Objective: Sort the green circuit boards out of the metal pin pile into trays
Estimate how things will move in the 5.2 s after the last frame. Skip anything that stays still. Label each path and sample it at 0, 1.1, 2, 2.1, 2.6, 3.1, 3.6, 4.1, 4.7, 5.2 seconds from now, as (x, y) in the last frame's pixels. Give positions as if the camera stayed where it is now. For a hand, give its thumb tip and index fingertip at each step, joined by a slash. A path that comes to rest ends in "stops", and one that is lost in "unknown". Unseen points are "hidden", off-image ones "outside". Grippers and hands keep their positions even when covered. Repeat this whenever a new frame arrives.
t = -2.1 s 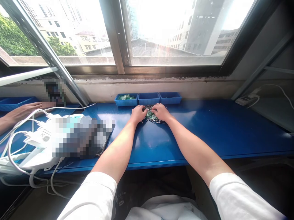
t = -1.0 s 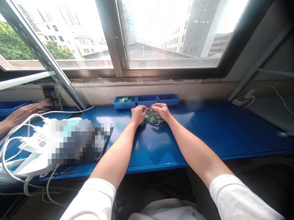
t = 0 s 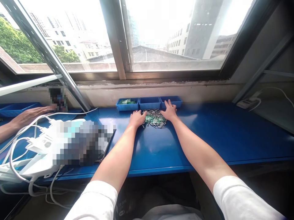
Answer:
small metal pin: hidden hidden hidden (153, 110) (154, 108) (151, 110) (162, 101) hidden hidden hidden
left hand: (147, 112)/(142, 111) (150, 115)/(146, 111) (151, 115)/(148, 110) (152, 114)/(151, 110) (152, 112)/(154, 113) (149, 111)/(150, 111) (147, 112)/(142, 111) (146, 112)/(142, 110) (136, 113)/(138, 109) (135, 114)/(136, 114)
right hand: (161, 111)/(165, 101) (154, 116)/(153, 115) (154, 110)/(153, 111) (154, 108)/(154, 109) (155, 106)/(156, 107) (153, 109)/(153, 109) (161, 107)/(162, 102) (165, 106)/(168, 98) (167, 107)/(170, 99) (169, 107)/(170, 99)

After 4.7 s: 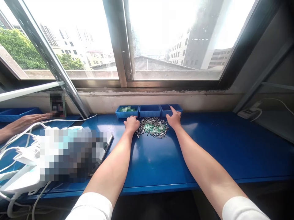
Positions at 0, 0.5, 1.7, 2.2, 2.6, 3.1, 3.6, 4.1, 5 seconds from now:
small metal pin: hidden hidden (142, 117) (152, 119) (150, 119) (156, 112) hidden hidden hidden
left hand: (136, 120)/(138, 117) (134, 122)/(136, 121) (142, 120)/(143, 118) (149, 121)/(151, 119) (148, 120)/(150, 120) (143, 120)/(143, 115) (143, 121)/(142, 121) (150, 121)/(145, 120) (152, 120)/(154, 120)
right hand: (168, 115)/(170, 107) (169, 115)/(170, 107) (166, 117)/(167, 107) (155, 120)/(153, 119) (153, 121)/(152, 120) (160, 114)/(158, 112) (163, 115)/(166, 104) (157, 123)/(157, 124) (155, 116)/(157, 123)

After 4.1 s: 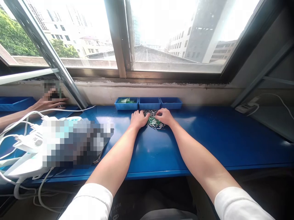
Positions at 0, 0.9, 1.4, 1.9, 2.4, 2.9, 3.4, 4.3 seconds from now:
small metal pin: hidden (153, 111) (152, 110) (158, 105) hidden hidden hidden hidden
left hand: (149, 114)/(144, 113) (151, 113)/(154, 112) (149, 112)/(152, 113) (144, 110)/(143, 108) (145, 113)/(142, 113) (147, 114)/(143, 113) (148, 116)/(145, 112) (150, 112)/(152, 112)
right hand: (156, 116)/(156, 117) (155, 108)/(156, 116) (155, 109)/(154, 111) (158, 107)/(157, 105) (162, 110)/(166, 100) (156, 113)/(157, 108) (153, 117)/(153, 117) (153, 110)/(153, 113)

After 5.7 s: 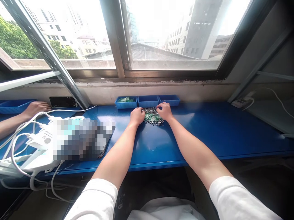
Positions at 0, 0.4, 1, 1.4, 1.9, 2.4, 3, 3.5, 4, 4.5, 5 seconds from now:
small metal pin: hidden hidden (151, 109) (151, 108) (150, 108) (160, 100) hidden hidden hidden hidden hidden
left hand: (143, 111)/(144, 109) (144, 112)/(144, 110) (149, 111)/(150, 110) (149, 111)/(151, 110) (147, 110)/(149, 110) (144, 110)/(144, 107) (143, 111)/(145, 109) (148, 112)/(143, 110) (146, 112)/(144, 110) (147, 114)/(147, 110) (147, 113)/(148, 110)
right hand: (158, 108)/(157, 108) (152, 117)/(153, 118) (153, 108)/(153, 112) (152, 106)/(155, 114) (153, 109)/(152, 108) (161, 105)/(160, 100) (162, 108)/(164, 98) (152, 113)/(152, 109) (151, 114)/(150, 113) (151, 114)/(150, 114) (153, 109)/(152, 111)

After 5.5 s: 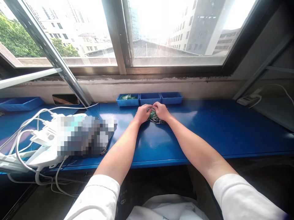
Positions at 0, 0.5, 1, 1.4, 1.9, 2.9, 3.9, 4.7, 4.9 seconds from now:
small metal pin: (152, 106) (150, 107) (157, 101) (169, 92) hidden hidden hidden hidden hidden
left hand: (151, 109)/(154, 106) (149, 108)/(151, 108) (146, 106)/(146, 104) (144, 109)/(144, 108) (144, 111)/(146, 109) (145, 111)/(146, 107) (150, 108)/(152, 108) (145, 109)/(146, 109) (145, 109)/(146, 109)
right hand: (154, 107)/(153, 108) (153, 108)/(152, 107) (160, 105)/(158, 103) (165, 103)/(169, 94) (163, 106)/(168, 97) (154, 110)/(154, 112) (153, 107)/(152, 108) (158, 105)/(160, 96) (158, 106)/(160, 97)

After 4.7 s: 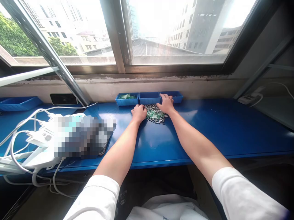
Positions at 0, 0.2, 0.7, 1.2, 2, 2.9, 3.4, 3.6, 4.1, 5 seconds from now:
small metal pin: hidden hidden hidden hidden (151, 107) (151, 106) (167, 95) hidden hidden hidden
left hand: (144, 108)/(146, 108) (144, 108)/(146, 108) (146, 108)/(147, 108) (149, 109)/(146, 108) (152, 110)/(152, 107) (148, 107)/(151, 107) (146, 108)/(145, 105) (147, 108)/(145, 106) (149, 109)/(147, 107) (150, 110)/(150, 107)
right hand: (157, 104)/(159, 95) (158, 105)/(160, 96) (157, 106)/(157, 100) (152, 112)/(152, 110) (152, 106)/(151, 107) (152, 107)/(152, 106) (166, 101)/(167, 95) (165, 100)/(169, 94) (154, 109)/(154, 106) (155, 108)/(153, 106)

